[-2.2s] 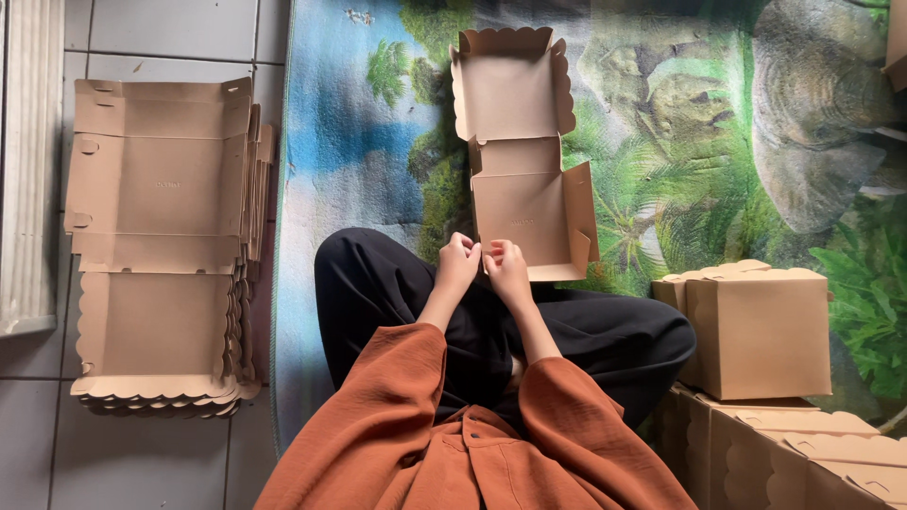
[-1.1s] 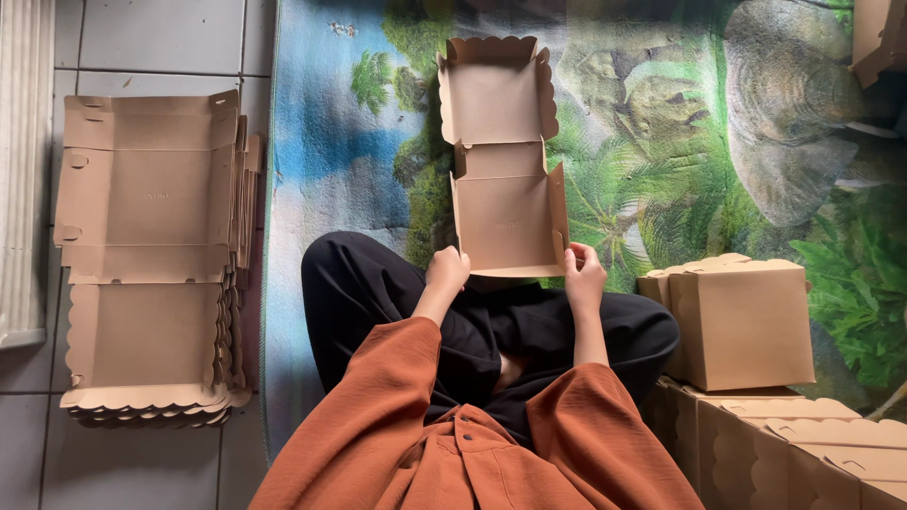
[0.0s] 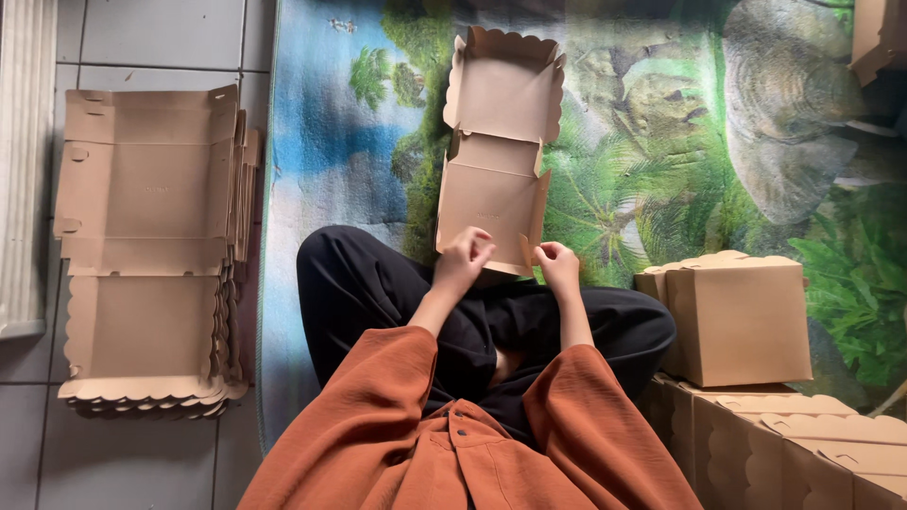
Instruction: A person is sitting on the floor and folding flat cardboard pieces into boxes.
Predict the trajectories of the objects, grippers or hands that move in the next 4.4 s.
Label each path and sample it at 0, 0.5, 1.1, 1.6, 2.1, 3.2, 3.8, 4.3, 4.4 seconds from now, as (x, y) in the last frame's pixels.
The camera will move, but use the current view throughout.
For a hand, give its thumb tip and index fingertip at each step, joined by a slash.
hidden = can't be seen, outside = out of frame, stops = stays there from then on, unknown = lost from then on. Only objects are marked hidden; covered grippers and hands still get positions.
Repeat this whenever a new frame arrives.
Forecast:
left hand: (493, 247)/(487, 240) (513, 263)/(507, 259) stops
right hand: (533, 248)/(537, 245) (525, 255)/(524, 256) (521, 257)/(518, 258) (511, 260)/(516, 263) (509, 257)/(513, 257) (515, 259)/(525, 257) stops

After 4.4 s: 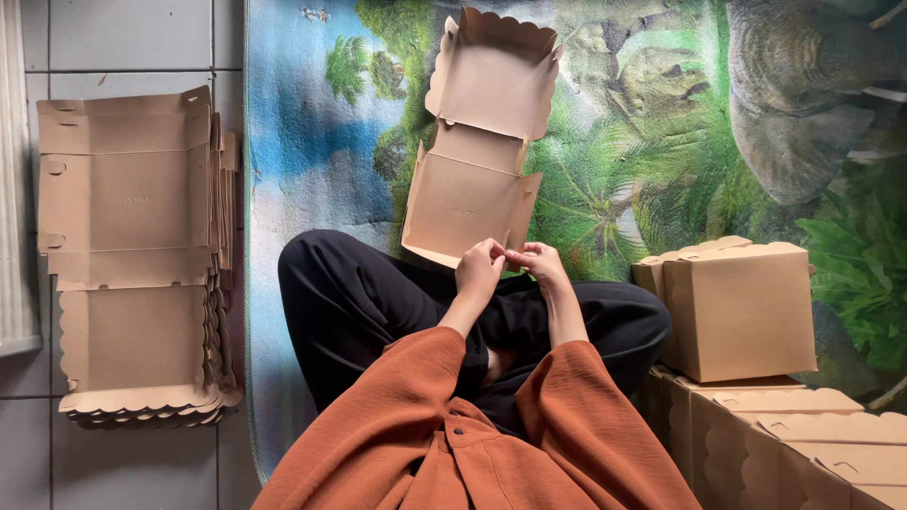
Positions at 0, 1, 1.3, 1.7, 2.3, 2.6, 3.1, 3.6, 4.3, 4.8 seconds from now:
left hand: (501, 259)/(501, 256) (500, 258)/(499, 249) (500, 259)/(499, 252) (495, 257)/(501, 254) (498, 257)/(498, 252) (494, 256)/(495, 250) (497, 257)/(497, 250) (507, 248)/(506, 241) (492, 240)/(491, 224) (434, 229)/(400, 204)

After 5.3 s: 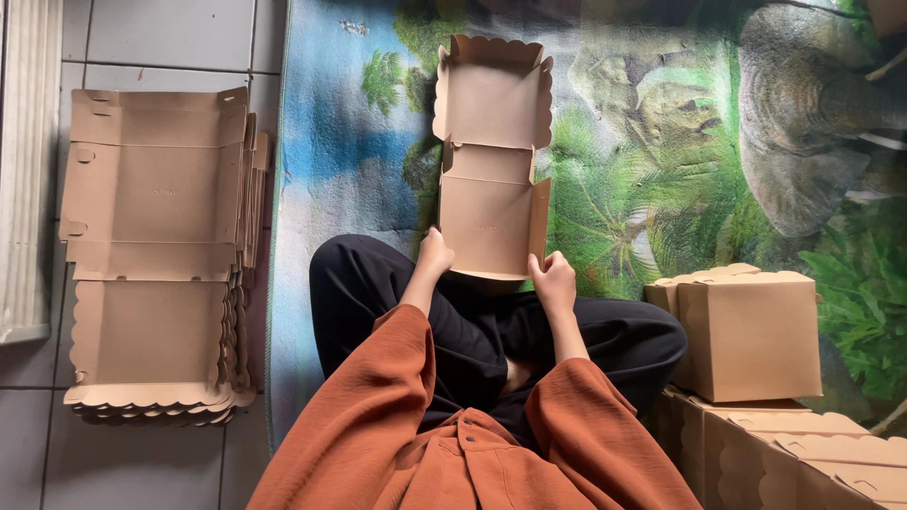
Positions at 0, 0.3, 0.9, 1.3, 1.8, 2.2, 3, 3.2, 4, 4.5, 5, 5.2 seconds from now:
left hand: (445, 251)/(436, 232) (443, 251)/(435, 233) (444, 252)/(431, 229) (443, 254)/(433, 229) (444, 250)/(435, 228) (444, 216)/(429, 200) (442, 183)/(437, 187) (436, 185)/(435, 189) (441, 178)/(440, 182) (437, 188)/(438, 189) stops
right hand: (531, 259)/(544, 270) (536, 261)/(537, 271) (530, 258)/(538, 259) (543, 261)/(541, 255) (538, 264)/(548, 249) (547, 249)/(559, 230) (450, 154)/(453, 152) (459, 164)/(461, 158) (447, 189)/(446, 168) (445, 192)/(448, 171) (442, 191)/(446, 177) (438, 190)/(441, 184)

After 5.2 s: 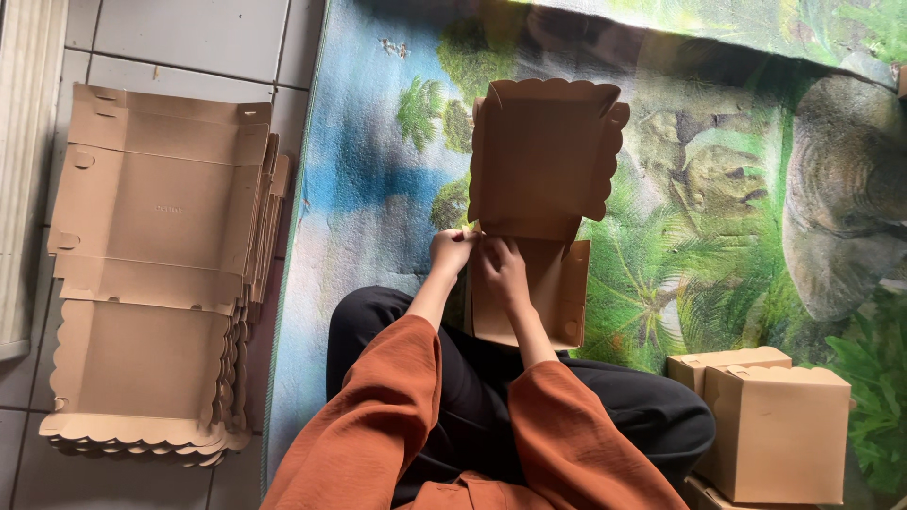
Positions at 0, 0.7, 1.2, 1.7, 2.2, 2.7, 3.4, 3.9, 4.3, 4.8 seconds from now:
left hand: (476, 237)/(472, 239) (479, 240)/(473, 241) (475, 236)/(475, 248) (477, 239)/(464, 245) (491, 238)/(481, 243) (488, 239)/(469, 234) (483, 243)/(480, 239) (488, 239)/(478, 246) (495, 239)/(470, 230) (574, 269)/(570, 247)
right hand: (479, 251)/(483, 243) (489, 237)/(489, 237) (479, 240)/(483, 232) (483, 243)/(489, 239) (487, 242)/(492, 238) (491, 248)/(494, 248) (543, 272)/(546, 264) (586, 311)/(600, 302) (577, 318)/(587, 305) (593, 272)/(600, 269)

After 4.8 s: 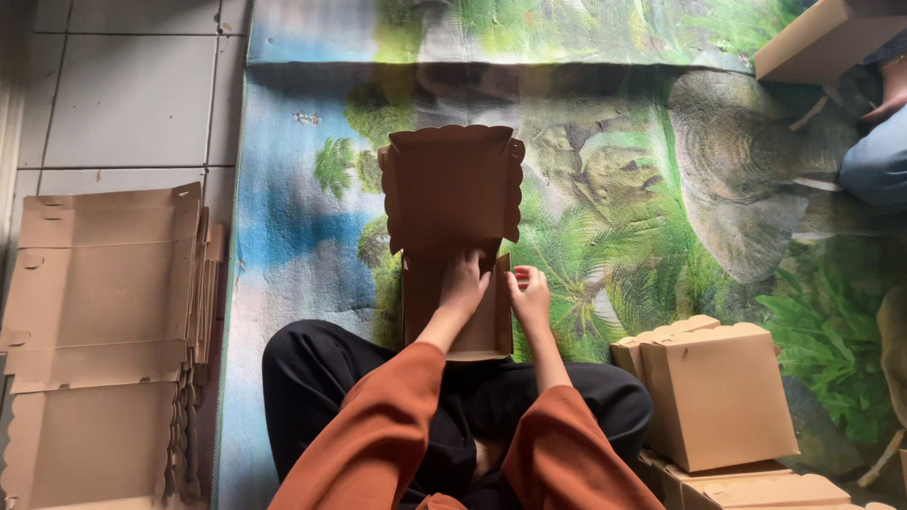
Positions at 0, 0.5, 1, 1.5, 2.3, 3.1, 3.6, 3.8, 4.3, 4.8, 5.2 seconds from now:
brown cardboard box with scalloped lid: (453, 242) (452, 244) (454, 252) (454, 250) (454, 255) (451, 260) (454, 258) (455, 259) (462, 260) (466, 250) (470, 249)
left hand: (489, 274)/(481, 254) (503, 259)/(494, 252) (494, 263)/(494, 264) (496, 267)/(496, 267) (496, 271)/(495, 270) (497, 277)/(498, 275) (497, 287)/(504, 274) (484, 296)/(489, 274) (397, 297)/(384, 282) (423, 318)/(404, 291) (426, 320)/(404, 290)
right hand: (509, 274)/(517, 270) (502, 264)/(509, 268) (504, 260)/(504, 270) (502, 263)/(502, 272) (497, 263)/(499, 267) (500, 269)/(502, 274) (504, 261)/(501, 266) (490, 264)/(501, 260) (502, 264)/(509, 263) (505, 258)/(512, 256) (508, 259)/(513, 256)

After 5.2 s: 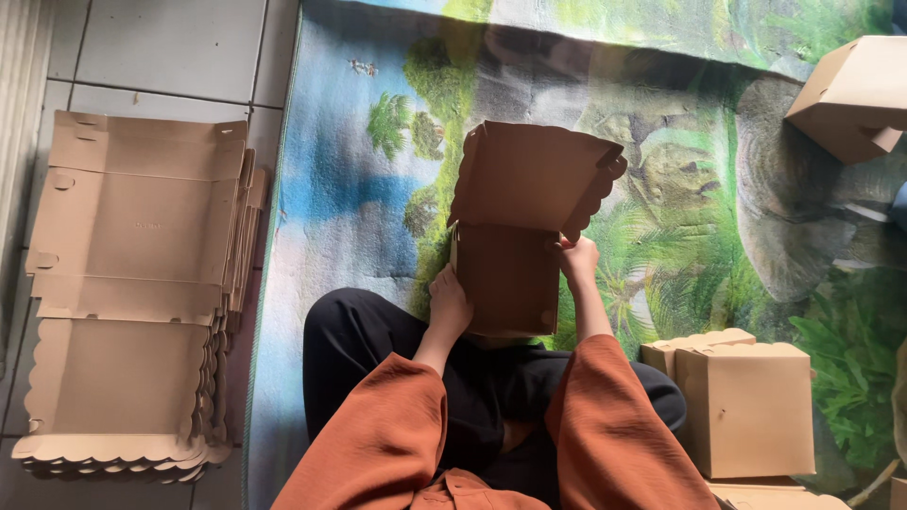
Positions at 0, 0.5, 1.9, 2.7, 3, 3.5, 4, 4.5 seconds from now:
brown cardboard box with scalloped lid: (519, 231) (519, 231) (520, 230) (515, 279) (522, 275) (533, 276) (534, 287) (541, 294)
left hand: (466, 297)/(447, 263) (464, 298)/(448, 265) (457, 293)/(448, 259) (457, 296)/(453, 281) (481, 300)/(442, 267) (487, 307)/(483, 304) (496, 333)/(495, 333) (516, 348)/(518, 349)
right hand: (554, 246)/(560, 243) (556, 247)/(562, 244) (548, 244)/(564, 231) (613, 260)/(610, 234) (597, 309)/(596, 283) (611, 294)/(657, 275) (504, 354)/(523, 344) (527, 344)/(529, 337)

